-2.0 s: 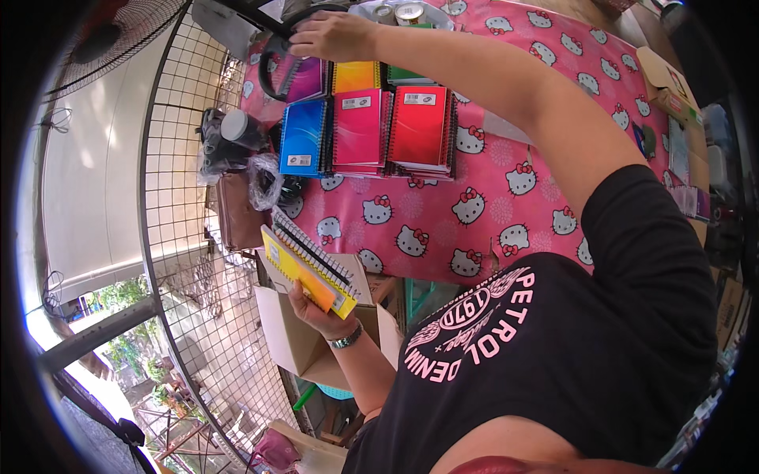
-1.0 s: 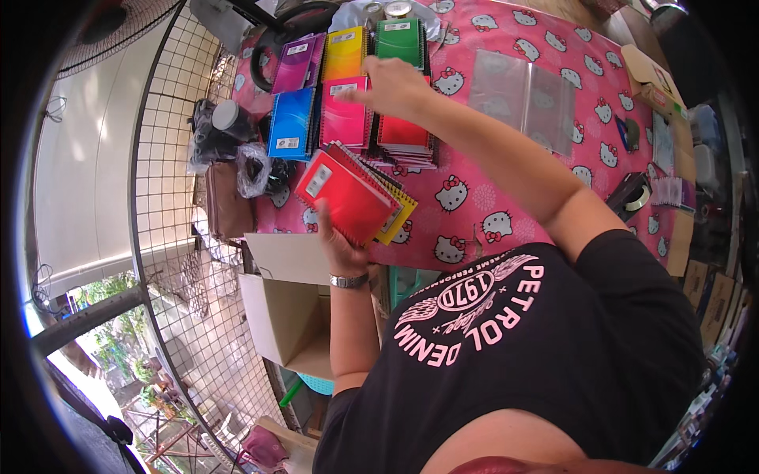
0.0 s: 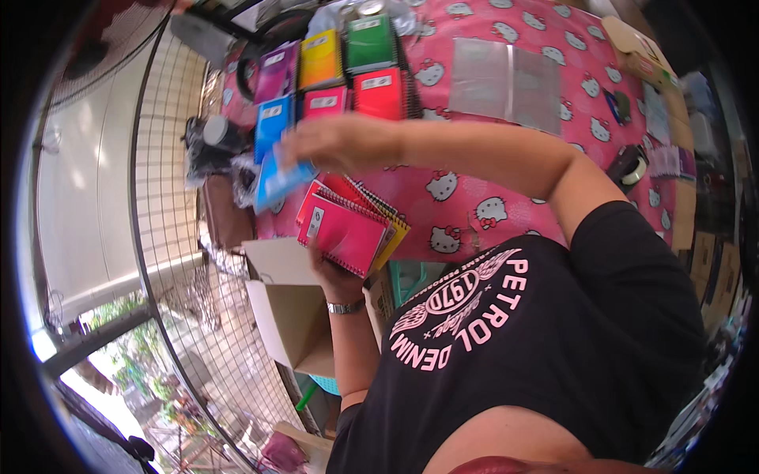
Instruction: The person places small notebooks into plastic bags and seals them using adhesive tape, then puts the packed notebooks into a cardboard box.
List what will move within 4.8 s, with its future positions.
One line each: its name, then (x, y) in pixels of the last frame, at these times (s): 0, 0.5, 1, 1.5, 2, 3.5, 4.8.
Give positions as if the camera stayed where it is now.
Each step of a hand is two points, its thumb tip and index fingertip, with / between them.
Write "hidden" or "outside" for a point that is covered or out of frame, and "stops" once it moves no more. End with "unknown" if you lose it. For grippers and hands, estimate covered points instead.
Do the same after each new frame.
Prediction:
bundle of small spiral notebooks: (350, 228) (516, 152) (506, 168) (502, 163) (590, 195) (529, 200) (517, 182)
clear plastic bag: (534, 90) (534, 90) (534, 90) (534, 90) (533, 92) (502, 166) (523, 170)
left hand: (312, 233)/(323, 209) (513, 179)/(502, 139) (506, 183)/(504, 148) (497, 180)/(499, 148) (538, 120)/(534, 119) (478, 176)/(469, 148) (496, 227)/(502, 221)
right hand: (313, 168)/(288, 169) (521, 176)/(535, 128) (507, 179)/(523, 150) (517, 168)/(526, 146) (579, 204)/(605, 190) (543, 187)/(546, 193) (529, 170)/(547, 171)

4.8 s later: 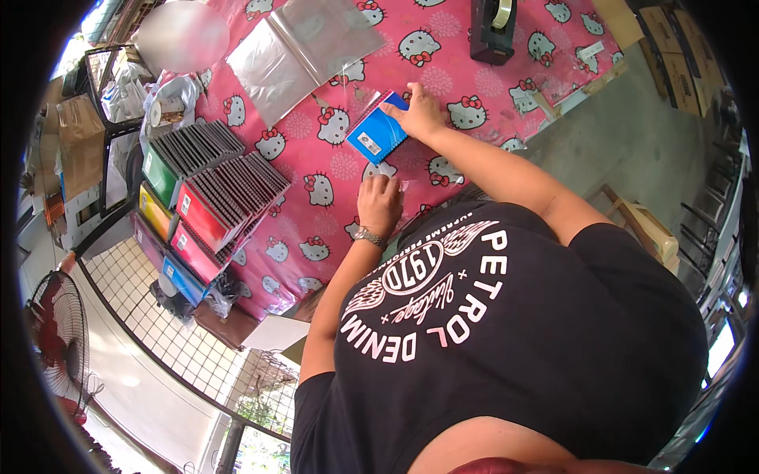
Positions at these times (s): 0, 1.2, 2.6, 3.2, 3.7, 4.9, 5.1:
clear plastic bag: (370, 118) (393, 125) (390, 113) (388, 110) (390, 112) (378, 115) (379, 118)
left hand: (394, 186)/(395, 177) (428, 166)/(397, 137) (377, 140)/(367, 124) (368, 136)/(366, 132) (378, 135)/(370, 127) (396, 155)/(382, 139) (346, 138)/(342, 141)
right hand: (379, 110)/(405, 87) (418, 80)/(408, 72) (385, 128)/(380, 126) (384, 184)/(375, 143) (496, 42)/(496, 47) (398, 114)/(399, 97) (398, 149)/(401, 139)

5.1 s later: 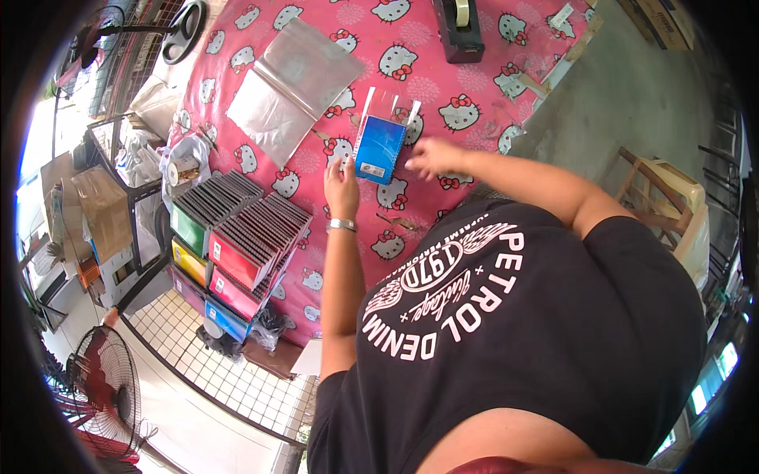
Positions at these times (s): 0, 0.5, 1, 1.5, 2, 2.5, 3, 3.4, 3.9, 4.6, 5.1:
bundle of small spiral notebooks: (378, 149) (391, 159) (384, 149) (382, 152) (385, 154) (378, 149) (377, 150) (382, 148) (379, 157) (381, 145) (382, 147)
clear plastic bag: (382, 135) (392, 151) (384, 142) stops
left hand: (355, 160)/(353, 164) (340, 169)/(355, 161) (355, 156)/(368, 131) (367, 147)/(370, 136) (374, 173)/(376, 154) (377, 161)/(364, 160) (374, 160)/(364, 140) (376, 158)/(364, 138) (385, 191)/(373, 179) (354, 154)/(350, 148) (356, 155)/(364, 132)
right hand: (405, 161)/(407, 151) (414, 134)/(405, 139) (409, 135)/(384, 115) (390, 141)/(383, 133) (405, 171)/(393, 153) (418, 86)/(420, 83) (473, 74)/(473, 75) (371, 145)/(377, 127) (374, 172)/(346, 146) (388, 139)/(381, 113) (397, 135)/(376, 123)

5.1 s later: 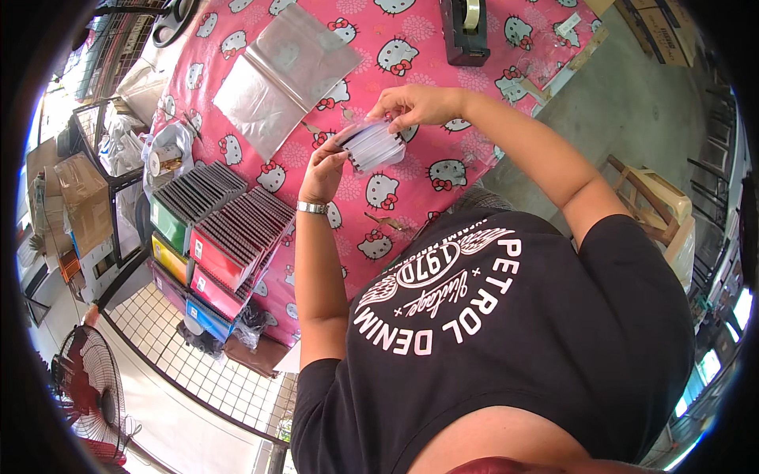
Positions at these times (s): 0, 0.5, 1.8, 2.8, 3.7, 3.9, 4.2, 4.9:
bundle of small spiral notebooks: (374, 145) (378, 148) (369, 145) (379, 145) outside outside stops
clear plastic bag: (372, 140) (374, 146) (369, 143) (379, 143) outside outside stops
left hand: (347, 153)/(355, 128) (356, 147)/(357, 134) (360, 153)/(354, 132) (360, 156)/(371, 135) (273, 226)/(267, 211) (228, 290)/(215, 280) (168, 333)/(167, 326) (171, 276)/(168, 280)
right hand: (392, 134)/(369, 120) (382, 140)/(374, 136) (479, 53)/(477, 56) (401, 148)/(378, 120) outside outside (192, 100)/(183, 92) (164, 237)/(160, 225)

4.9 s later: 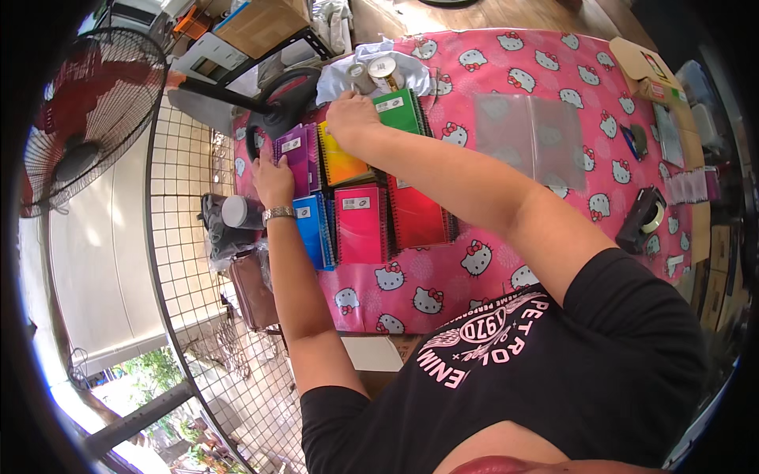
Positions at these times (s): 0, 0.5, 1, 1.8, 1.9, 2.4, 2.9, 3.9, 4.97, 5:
bundle of small spiral notebooks: (293, 160) (271, 167) (340, 218) (396, 315) (398, 316) (375, 317) (400, 333) (559, 224) (547, 222) (548, 222)
left hand: (283, 157)/(270, 156) (259, 156)/(249, 153) (302, 225)/(313, 210) (350, 318)/(366, 291) (341, 324)/(364, 289) (349, 326)/(355, 302) (372, 344)/(374, 310) (542, 244)/(537, 201) (537, 241)/(533, 208) (533, 240)/(533, 208)
right hand: (333, 125)/(339, 112) (359, 109)/(374, 78) (374, 99)/(402, 56) (382, 257)/(380, 207) (369, 258)/(367, 207) (331, 217)/(329, 187) (287, 238)/(272, 235) (549, 239)/(579, 195) (549, 232)/(564, 206) (550, 232)/(565, 206)

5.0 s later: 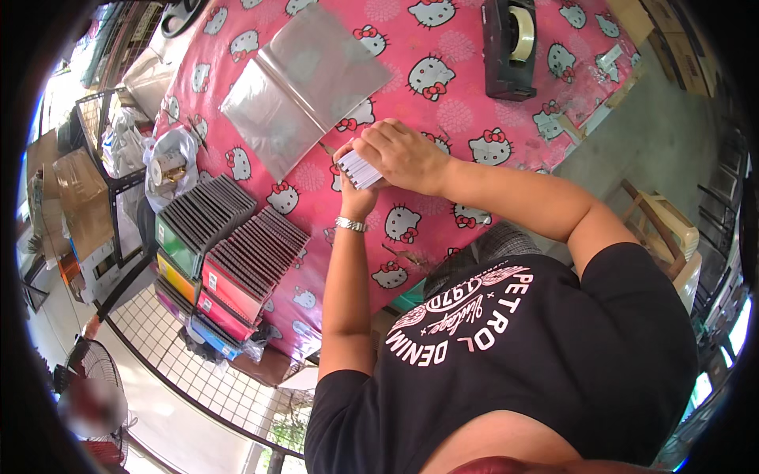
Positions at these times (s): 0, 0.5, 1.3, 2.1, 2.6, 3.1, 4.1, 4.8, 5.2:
bundle of small spiral notebooks: (362, 167) (460, 127) (456, 126) (416, 161) (392, 166) (392, 166) (394, 172) (399, 161) (401, 154)
clear plastic bag: (326, 65) (326, 56) (320, 67) (388, 168) (379, 149) (381, 145) (386, 161) (373, 135) (378, 141)
left hand: (388, 175)/(360, 145) (369, 77)/(362, 80) (303, 83)/(303, 85) (423, 216)/(419, 208) (429, 225)/(424, 213) (424, 217)/(419, 210) (415, 218)/(400, 198) (429, 198)/(416, 171) (405, 189)/(410, 169)
right hand: (375, 174)/(361, 139) (453, 148)/(470, 104) (450, 147)/(467, 103) (423, 122)/(429, 130) (388, 137)/(415, 153) (391, 138)/(420, 113) (411, 164)/(409, 162) (348, 121)/(344, 120) (355, 129)/(354, 129)

